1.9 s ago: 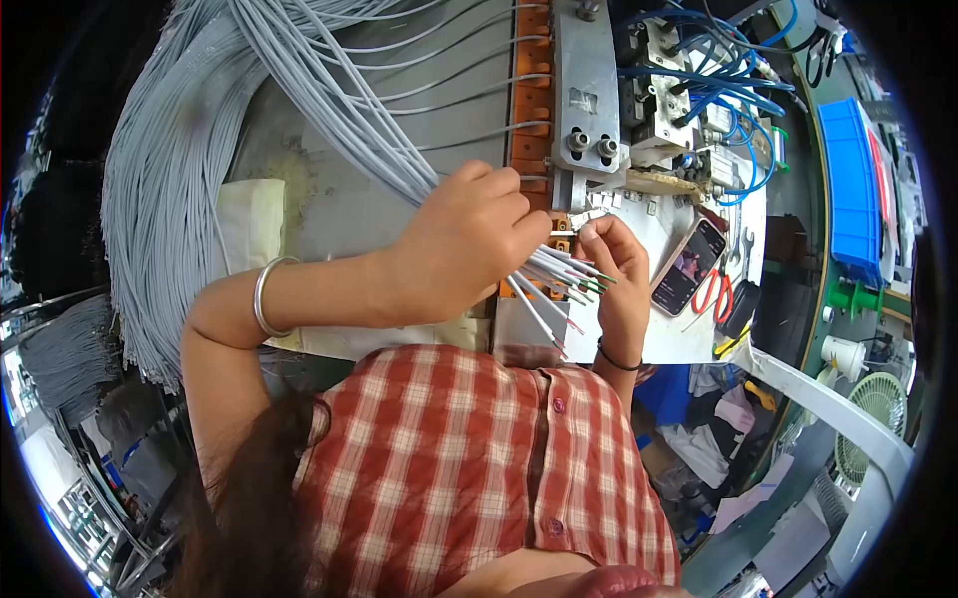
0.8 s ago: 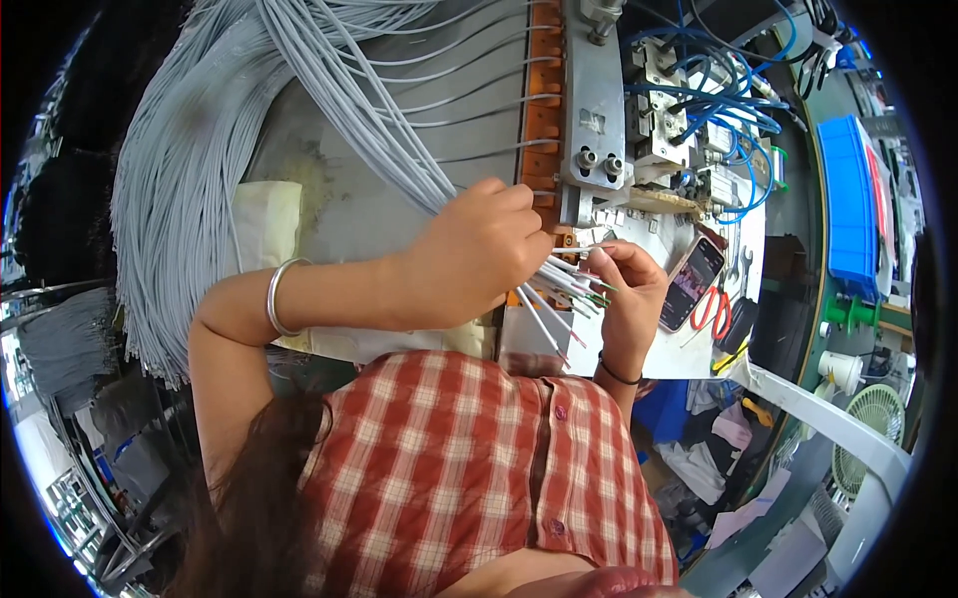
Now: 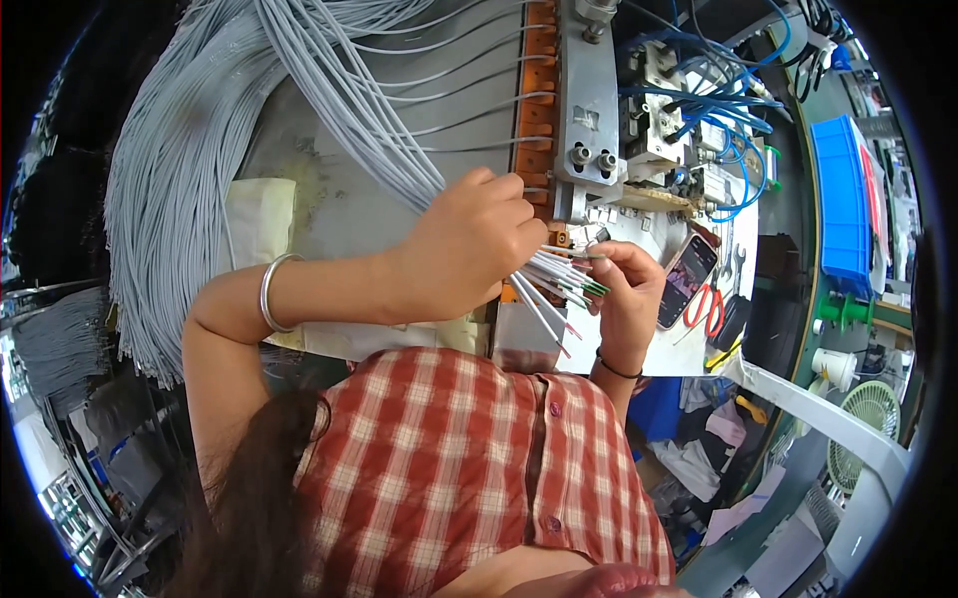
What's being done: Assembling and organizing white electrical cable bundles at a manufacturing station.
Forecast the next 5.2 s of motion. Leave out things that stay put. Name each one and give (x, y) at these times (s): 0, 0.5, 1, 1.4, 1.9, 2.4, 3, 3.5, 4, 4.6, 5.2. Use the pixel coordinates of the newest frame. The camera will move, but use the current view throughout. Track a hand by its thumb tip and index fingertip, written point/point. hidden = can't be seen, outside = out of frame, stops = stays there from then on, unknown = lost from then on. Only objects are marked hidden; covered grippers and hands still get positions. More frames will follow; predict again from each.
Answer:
left hand: (490, 256)/(514, 250) (496, 266)/(519, 264) (495, 254)/(519, 247) (502, 261)/(536, 248) (494, 261)/(511, 253) (497, 256)/(521, 253) (494, 255)/(515, 250) (497, 256)/(510, 249) (501, 259)/(517, 255) (501, 260)/(517, 255) (486, 257)/(509, 248)
right hand: (597, 258)/(592, 254) (587, 252)/(586, 252) (583, 256)/(587, 239) (593, 255)/(590, 245) (584, 267)/(583, 263) (587, 245)/(582, 250) (579, 256)/(580, 251) (577, 263)/(576, 257) (584, 246)/(580, 251) (576, 264)/(578, 251) (593, 254)/(589, 252)

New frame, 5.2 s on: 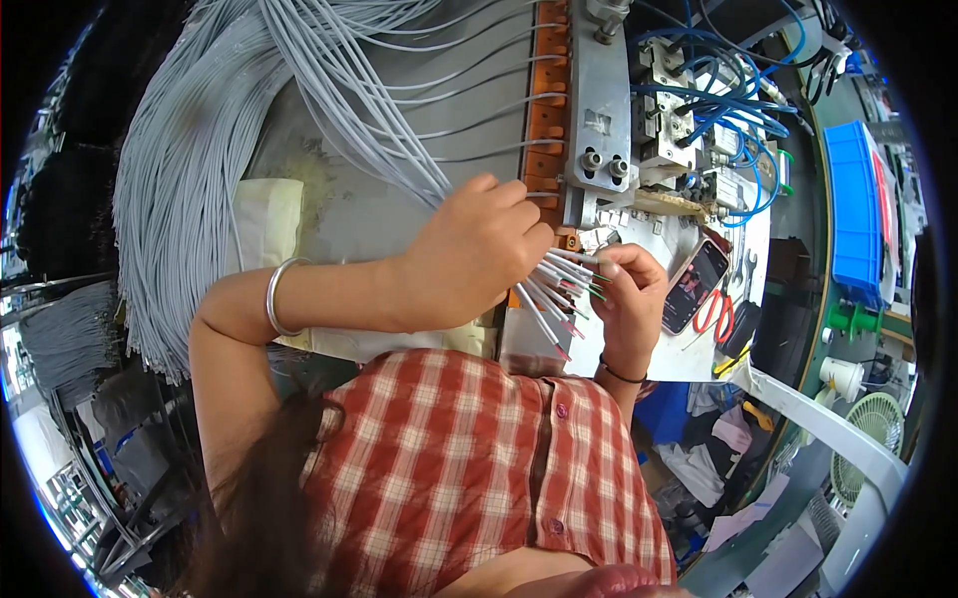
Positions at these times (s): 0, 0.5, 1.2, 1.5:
bundle of white cables with stripped ends: (410, 169) (417, 170) (370, 190) (322, 245)
left hand: (494, 260)/(518, 252) (500, 267)/(522, 266) (432, 326)/(442, 318) (381, 239)/(409, 180)
right hand: (603, 260)/(599, 257) (597, 254)/(596, 253) (692, 592)/(759, 530) outside

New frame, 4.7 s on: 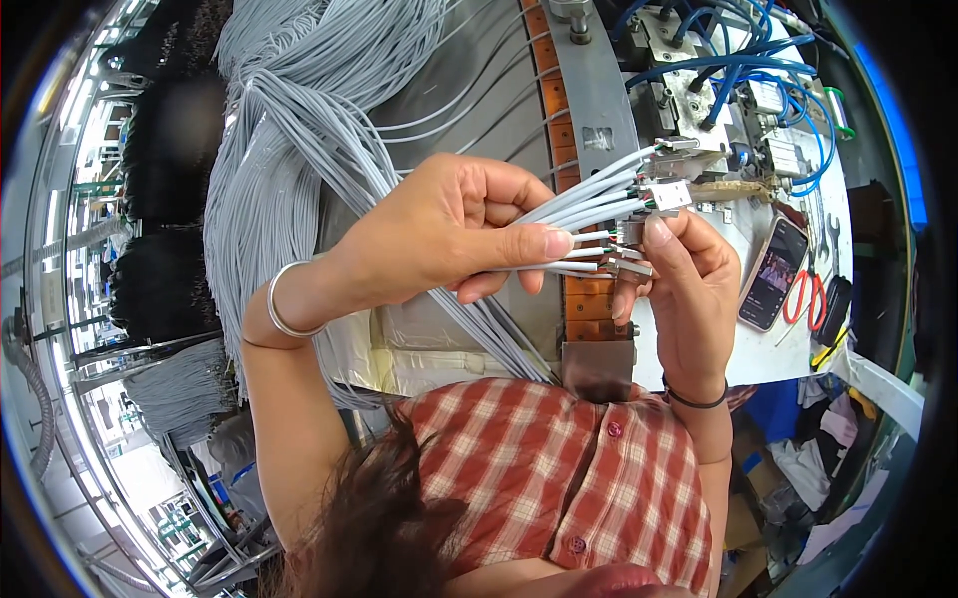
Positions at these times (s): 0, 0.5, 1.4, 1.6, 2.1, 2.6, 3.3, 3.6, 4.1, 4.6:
bundle of white cables with stripped ends: (467, 312) (467, 312) (395, 228) (422, 234) (433, 220) (440, 227) (446, 216) (437, 225) stops
left hand: (576, 242)/(568, 243) outside (518, 288)/(521, 280) (569, 287)/(579, 279) (547, 289)/(569, 280) (552, 293)/(573, 284) (554, 288)/(573, 280) (554, 294)/(576, 285) (550, 295)/(564, 291) (551, 293)/(565, 290)
right hand: (654, 224)/(637, 238) (675, 312)/(652, 290) (721, 282)/(714, 280) (685, 272)/(683, 260) (648, 268)/(647, 260) (653, 270)/(650, 273) (643, 269)/(643, 267) (649, 275)/(650, 268) (647, 278)/(649, 277) (643, 267)/(643, 271)

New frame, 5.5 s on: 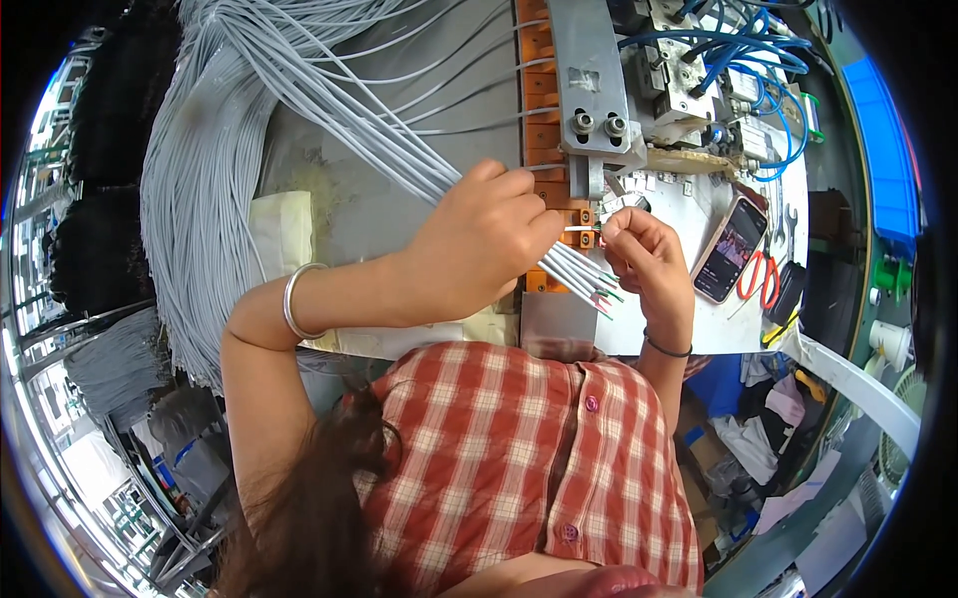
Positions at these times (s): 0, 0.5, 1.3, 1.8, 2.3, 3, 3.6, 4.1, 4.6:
bundle of white cables with stripped ends: (407, 160) (386, 144) (399, 145) (380, 141) (396, 126) (376, 108) (376, 90) (378, 137) (392, 152)
left hand: (513, 245)/(534, 236) (531, 237)/(549, 226) (533, 242)/(548, 231) (524, 234)/(547, 225) (558, 233)/(562, 219) (598, 203)/(570, 176) (602, 203)/(596, 184) (535, 229)/(546, 215) (524, 238)/(543, 227)
right hand: (609, 231)/(607, 238) (624, 220)/(623, 217) (615, 241)/(613, 239) (609, 215)/(608, 220) (626, 213)/(625, 213) (293, 265)/(296, 247) (205, 300)/(211, 290) (621, 213)/(621, 205) (625, 216)/(622, 216)

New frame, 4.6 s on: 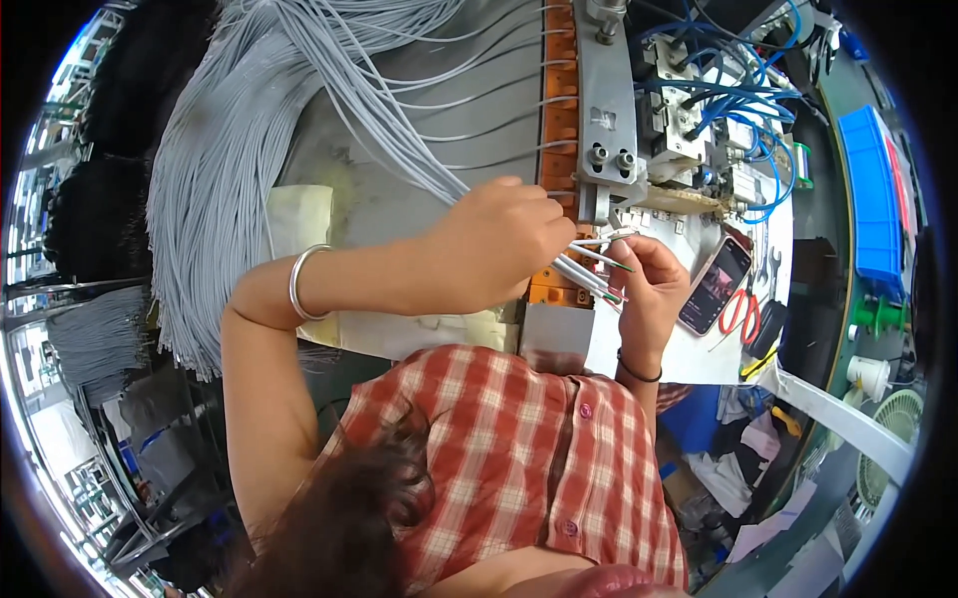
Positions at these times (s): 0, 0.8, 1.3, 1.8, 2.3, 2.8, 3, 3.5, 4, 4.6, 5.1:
bundle of white cables with stripped ends: (416, 161) (416, 167) (407, 157) (436, 154) (412, 162) (416, 155) (418, 162) (415, 170) (414, 167) (429, 168) (420, 168)
left hand: (527, 255)/(546, 246) (524, 252)/(540, 247) (527, 249)/(548, 240) (570, 268)/(556, 243) (526, 256)/(545, 247) stops
right hand: (619, 244)/(616, 244) (603, 253)/(604, 255) (610, 249)/(612, 246) (633, 238)/(629, 239) (618, 247)/(617, 237) (612, 265)/(605, 261) (617, 252)/(613, 254) (606, 254)/(602, 263) (610, 250)/(610, 243) (611, 256)/(613, 255) (610, 247)/(610, 263)

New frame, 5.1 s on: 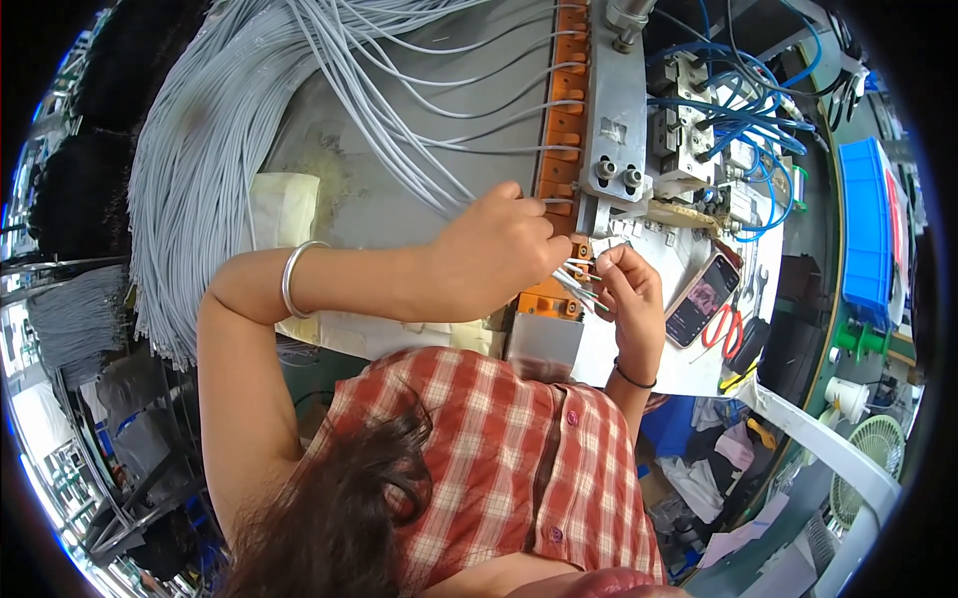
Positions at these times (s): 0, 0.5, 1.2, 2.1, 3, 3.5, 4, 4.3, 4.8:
right hand: (605, 259)/(603, 275) (602, 263)/(604, 260) (609, 270)/(604, 265) (609, 268)/(602, 253) (606, 254)/(604, 263) (607, 254)/(603, 265) (603, 257)/(600, 268) (601, 258)/(598, 270) (599, 265)/(601, 259)

